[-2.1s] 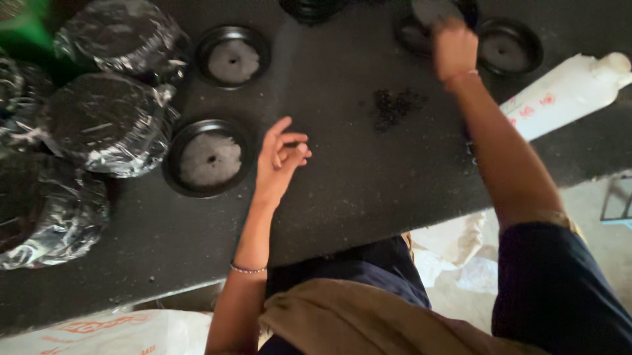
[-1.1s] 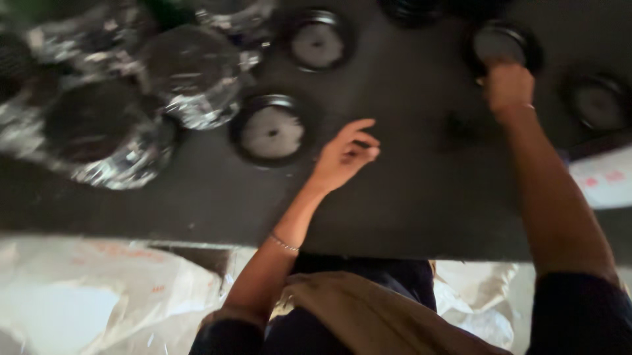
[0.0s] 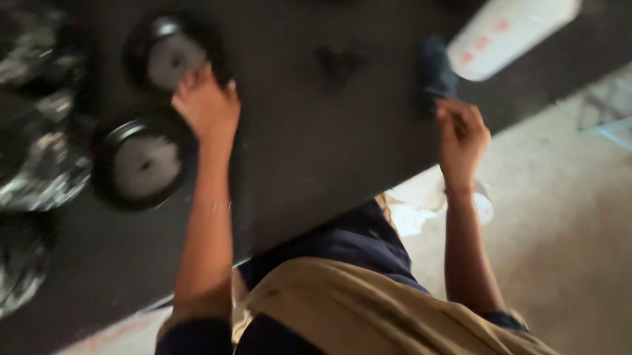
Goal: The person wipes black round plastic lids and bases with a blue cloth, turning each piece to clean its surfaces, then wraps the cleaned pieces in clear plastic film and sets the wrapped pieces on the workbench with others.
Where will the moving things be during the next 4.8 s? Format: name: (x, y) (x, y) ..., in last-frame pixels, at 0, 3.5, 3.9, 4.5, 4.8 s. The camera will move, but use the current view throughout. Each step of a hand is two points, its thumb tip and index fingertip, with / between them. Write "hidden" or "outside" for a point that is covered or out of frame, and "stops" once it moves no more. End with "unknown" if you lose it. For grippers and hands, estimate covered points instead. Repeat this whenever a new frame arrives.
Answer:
black round plastic lid: (173, 59) (223, 126) stops
blue cloth: (436, 75) (492, 80) (468, 54) (427, 10) (319, 103)
white plastic bottle: (511, 32) (511, 32) (497, 35) (488, 36) (485, 37)
left hand: (234, 81)/(208, 64) (182, 99)/(181, 95) (171, 100)/(169, 97) (159, 90)/(155, 84) (190, 91)/(184, 84)
right hand: (444, 111)/(443, 107) (484, 37)/(494, 34) unknown

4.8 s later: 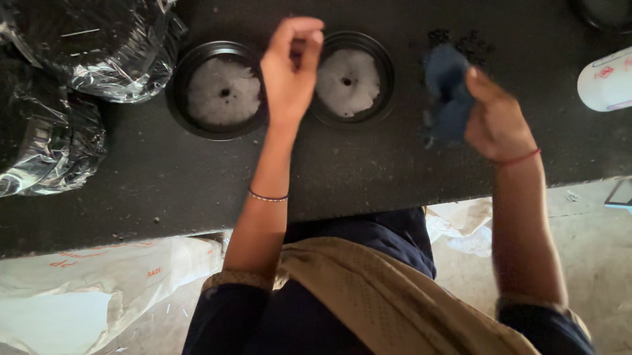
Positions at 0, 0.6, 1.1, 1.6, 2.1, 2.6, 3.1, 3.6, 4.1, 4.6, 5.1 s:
black round plastic lid: (347, 79) (354, 66) (357, 63) (360, 70) (360, 79) (377, 107) (376, 98) (377, 99) (373, 99) (378, 98) (382, 99)
blue cloth: (446, 94) (382, 85) (384, 74) (380, 36) (376, 160) (427, 128) (414, 95) (366, 38) (366, 40) (312, 108) (325, 112)
left hand: (317, 35)/(317, 26) (359, 79)/(354, 49) (350, 70)/(357, 45) (347, 75)/(359, 49) (381, 87)/(371, 68) (366, 168)/(365, 128) (410, 160)/(381, 92) (409, 144)/(380, 94) (407, 144)/(380, 95) (406, 157)/(390, 127) (361, 62)/(357, 51)
right hand: (476, 72)/(449, 72) (410, 94)/(393, 86) (408, 87)/(393, 73) (404, 50)/(394, 41) (398, 173)/(395, 160) (445, 154)/(447, 139) (428, 111)/(425, 100) (378, 52)/(375, 39) (376, 54)/(369, 39) (342, 107)/(326, 107) (356, 117)/(336, 109)

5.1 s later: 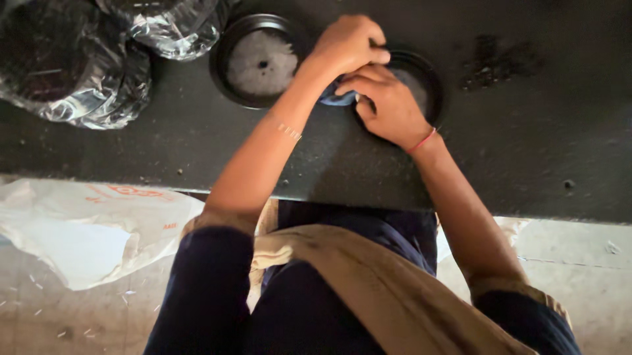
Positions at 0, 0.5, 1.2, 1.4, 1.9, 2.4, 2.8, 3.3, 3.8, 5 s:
black round plastic lid: (397, 94) (394, 96) (386, 98) (385, 97) (390, 98) (391, 99) (418, 103) (393, 100) stops
blue cloth: (338, 96) (396, 143) (408, 56) (417, 87) (435, 144) (589, 116) (589, 128) stops
left hand: (382, 53)/(380, 41) (377, 61)/(383, 41) (382, 100)/(387, 81) (382, 98)/(385, 82) (355, 78)/(365, 63) (374, 148)/(372, 120) (386, 136)/(385, 119) (365, 49)/(359, 51) (357, 44)/(355, 53) (362, 47)/(359, 51)
right hand: (362, 102)/(343, 90) (384, 155)/(379, 157) (434, 71)/(419, 59) (439, 109)/(426, 90) (459, 166)/(458, 146) (572, 122)/(582, 103) (470, 94)/(469, 83) (461, 99)/(462, 92) (460, 109)/(467, 97) (394, 97)/(395, 87)

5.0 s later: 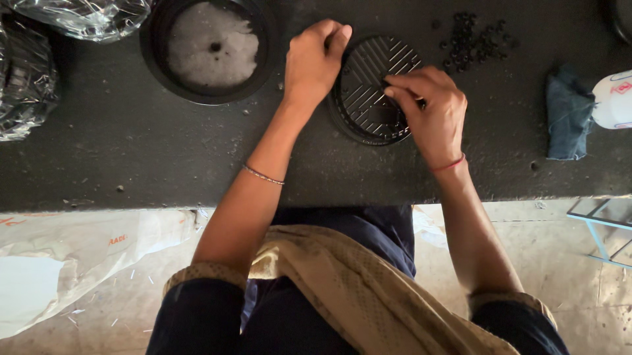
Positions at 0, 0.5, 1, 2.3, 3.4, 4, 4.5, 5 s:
black round plastic lid: (382, 89) (382, 89) (382, 85) (384, 103) outside outside stops
black round plastic lid: (210, 43) (210, 43) (210, 43) (210, 43) (210, 43) (210, 43) (210, 43) (239, 32)
left hand: (347, 28)/(342, 31) (346, 28)/(341, 35) (346, 24)/(342, 31) (358, 32)/(360, 6) outside (345, 9)/(347, 5) (333, 44)/outside (217, 69)/(187, 59)
right hand: (389, 89)/(390, 76) (398, 87)/(398, 71) (392, 86)/(389, 29) (439, 81)/(425, 64) outside (420, 7)/outside (434, 8)/(421, 1) (401, 26)/(389, 17)

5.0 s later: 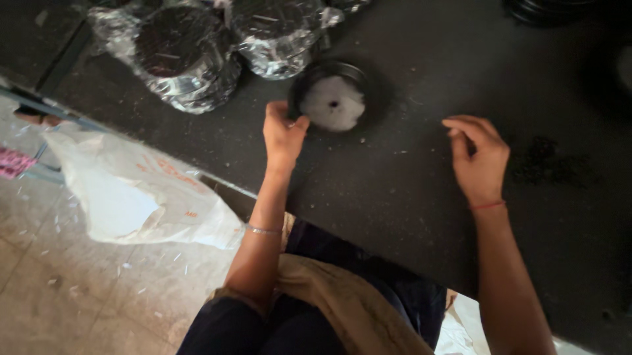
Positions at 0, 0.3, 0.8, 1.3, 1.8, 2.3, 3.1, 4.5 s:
black round plastic lid: (332, 99) (379, 135) (382, 142) (382, 142) (388, 145) (391, 143) (395, 146) (384, 101)
blue cloth: outside outside outside outside (424, 161) (424, 115) (433, 142) (409, 57)
left hand: (306, 117)/(289, 104) (334, 142)/(324, 120) (360, 103)/(359, 85) (376, 74)/(378, 71) (395, 110)/(394, 96) (398, 117)/(403, 102) (402, 115)/(406, 101) (380, 78)/(395, 56)
right hand: (457, 129)/(447, 118) (483, 144)/(475, 130) outside outside (442, 184)/(431, 167) (444, 127)/(434, 120) (444, 157)/(434, 152) (409, 78)/(421, 55)

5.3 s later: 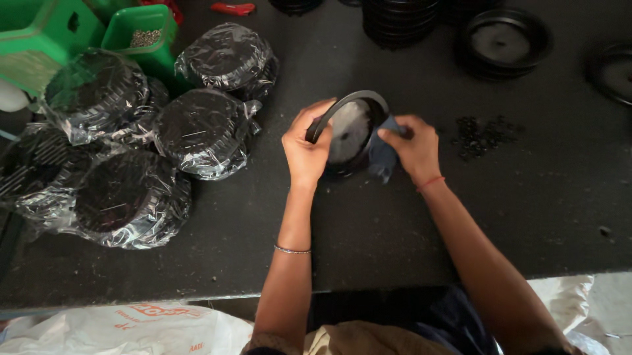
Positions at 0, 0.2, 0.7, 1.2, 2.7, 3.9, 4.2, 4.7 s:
black round plastic lid: (348, 134) (342, 134) (350, 138) (337, 145) (337, 142) (296, 99) stops
blue cloth: (385, 148) (377, 110) (375, 154) (358, 112) (362, 116) (372, 153) (381, 148) (378, 146)
left hand: (328, 122)/(333, 102) (329, 122)/(333, 102) (334, 129)/(336, 102) (332, 126)/(324, 109) (329, 125)/(321, 110) (262, 107)/(262, 95) (262, 106)/(266, 95) (256, 106)/(266, 91)
right hand: (382, 130)/(390, 122) (367, 112)/(377, 92) (378, 132)/(387, 125) (358, 120)/(365, 102) (357, 115)/(368, 101) (372, 142)/(372, 138) (381, 136)/(381, 133) (379, 132)/(381, 126)

